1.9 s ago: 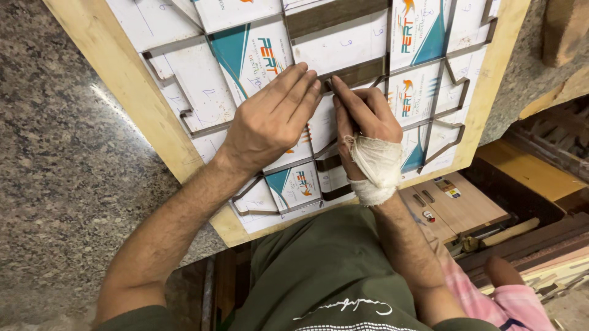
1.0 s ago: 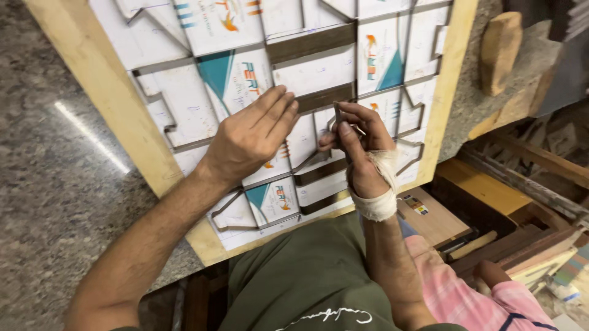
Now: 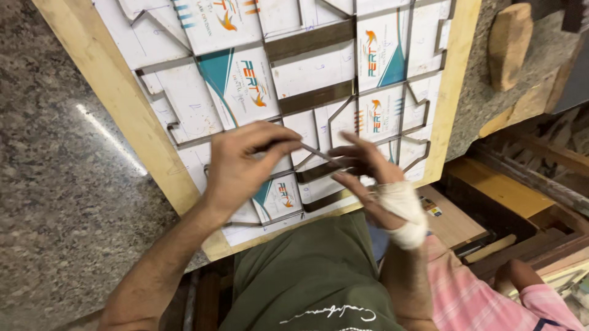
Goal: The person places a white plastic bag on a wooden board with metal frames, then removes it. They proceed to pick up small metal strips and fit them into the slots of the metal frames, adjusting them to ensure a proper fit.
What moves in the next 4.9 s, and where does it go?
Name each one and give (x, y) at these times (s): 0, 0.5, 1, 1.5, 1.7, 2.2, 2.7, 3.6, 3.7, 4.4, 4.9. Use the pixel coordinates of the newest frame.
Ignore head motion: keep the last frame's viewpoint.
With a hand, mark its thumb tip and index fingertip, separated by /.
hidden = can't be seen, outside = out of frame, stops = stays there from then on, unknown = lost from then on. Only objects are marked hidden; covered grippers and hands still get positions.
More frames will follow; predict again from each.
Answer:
thin metal file: (329, 159) (360, 154) (338, 138) (340, 139) (337, 139) (332, 138) (327, 138) (328, 141) (327, 141) (464, 178) (539, 257)
left hand: (294, 144)/(296, 134) (292, 134)/(290, 119) (293, 111)/(291, 99) (295, 111)/(291, 100) (294, 111)/(290, 100) (292, 111)/(289, 101) (288, 108)/(287, 100) (289, 108)/(286, 98) (289, 108)/(287, 98) (292, 110)/(289, 100) (328, 91)/(334, 62)
right hand: (342, 176)/(347, 140) (346, 140)/(340, 132) (317, 114)/(328, 108) (313, 113)/(324, 111) (311, 114)/(323, 112) (310, 111)/(319, 109) (305, 108)/(316, 114) (309, 109)/(320, 119) (309, 110)/(321, 120) (455, 141)/(451, 143) (575, 239)/(529, 214)

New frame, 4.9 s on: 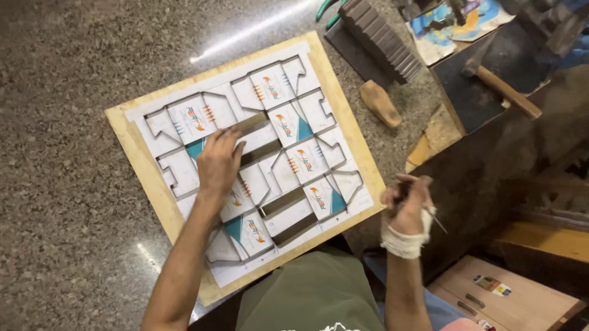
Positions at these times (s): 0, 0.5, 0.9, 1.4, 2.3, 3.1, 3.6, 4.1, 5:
thin metal file: (425, 208) (506, 232) (571, 203) (533, 190) (464, 220) hidden hidden (418, 165) (376, 223)
flat steel strip: (246, 127) (240, 113) (329, 154) (463, 178) (392, 209) (329, 247) (329, 243) (329, 240) (323, 248)
left hand: (242, 148)/(236, 133) (239, 121)/(235, 109) (335, 169)/(338, 149) (502, 200)/(511, 172) (413, 220)/(408, 203) (341, 255)/(333, 250) (333, 246)/(328, 241) (336, 245)/(328, 241) (328, 249)/(323, 248)
right hand: (427, 181)/(398, 181) (493, 225)/(516, 204) (582, 209)/(556, 186) (512, 190)/(509, 182) (445, 218)/(435, 215) (415, 174)/(392, 167) (413, 157)/(394, 145) (428, 190)/(423, 150) (378, 224)/(368, 220)

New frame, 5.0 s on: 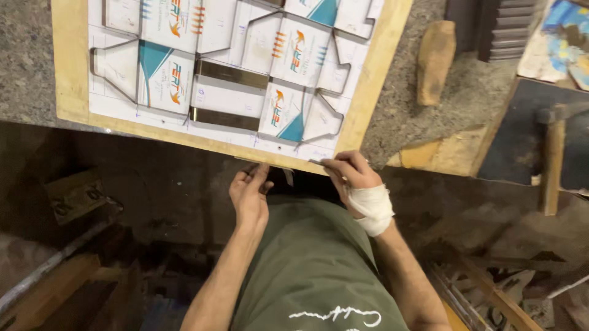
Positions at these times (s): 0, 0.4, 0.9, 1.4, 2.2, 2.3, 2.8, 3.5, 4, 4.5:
thin metal file: (333, 169) (287, 162) (284, 162) (283, 164) (299, 167) (318, 159) (333, 170) (398, 150) (329, 55) (341, 35)
flat steel strip: (262, 164) (267, 167) (268, 168) (265, 169) (264, 173) (264, 174) (282, 176) (349, 151) (267, 27) outside
left hand: (264, 164)/(260, 160) (269, 168)/(263, 165) (272, 170)/(265, 166) (269, 171)/(262, 166) (265, 174)/(260, 170) (263, 176)/(261, 172) (280, 183)/(281, 171) (328, 162)/(333, 142) (244, 37)/outside outside
right hand: (334, 173)/(328, 159) (294, 167)/(285, 155) (296, 169)/(283, 155) (304, 177)/(285, 159) (317, 176)/(299, 162) (328, 168)/(315, 156) (319, 179)/(316, 161) (378, 153)/(379, 134) (309, 43)/(313, 40) (328, 22)/(330, 25)

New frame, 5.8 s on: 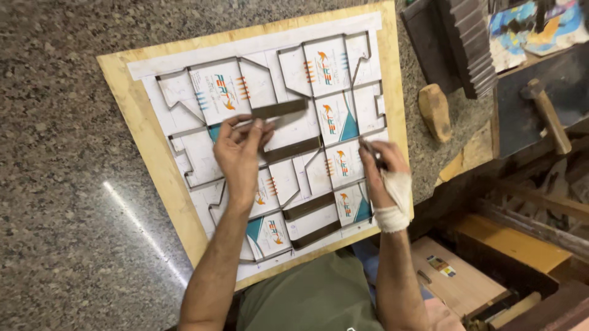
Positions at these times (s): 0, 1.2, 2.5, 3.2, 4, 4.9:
thin metal file: (375, 157) (347, 162) hidden (327, 160) (315, 163) (314, 165)
flat steel strip: (280, 109) (291, 115) (286, 108) stops
left hand: (258, 122)/(253, 115) (274, 127)/(270, 115) (271, 120)/(266, 113) (270, 122)/(266, 114) (264, 122)/(263, 114) (265, 122)/(263, 115)
right hand: (361, 149)/(363, 140) (342, 157)/(339, 143) (296, 130)/(294, 124) (291, 125)/(296, 121) (279, 123)/(287, 121) (279, 123)/(290, 126)

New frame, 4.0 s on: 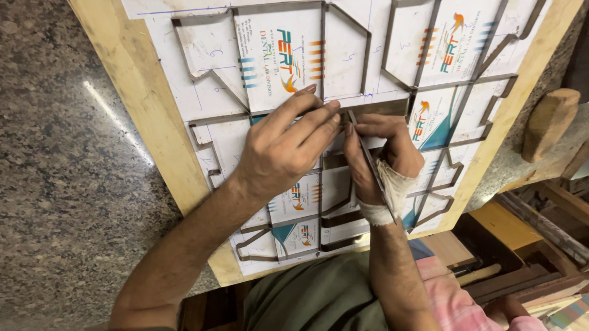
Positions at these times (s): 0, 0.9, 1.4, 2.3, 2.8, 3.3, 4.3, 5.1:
thin metal file: (372, 165) (370, 169) (373, 166) (443, 193) (429, 152) (412, 105) stops
flat steel strip: (366, 112) (366, 111) (366, 113) (369, 110) (391, 130) (366, 145) (356, 192) (440, 227)
flat steel strip: (341, 161) (341, 161) (341, 161) (341, 161) (341, 161) (379, 134) (352, 185) (435, 220)
flat steel strip: (345, 219) (345, 219) (345, 219) (345, 219) (345, 219) (345, 219) (357, 195) (441, 230)
flat steel strip: (345, 244) (345, 244) (345, 244) (345, 244) (345, 244) (345, 244) (372, 249) (445, 244)
left hand: (329, 122)/(334, 112) (331, 122)/(332, 112) (330, 124)/(331, 115) (339, 122)/(334, 111) (347, 145)/(346, 134) (350, 153)/(363, 141) (341, 205)/(341, 196) (424, 212)/(427, 202)
right hand: (351, 125)/(367, 127) (350, 123)/(369, 139) (352, 119)/(370, 135) (432, 157)/(445, 161) (452, 169)/(462, 158) (455, 217)/(468, 210) (375, 237)/(380, 232) (431, 264)/(442, 259)

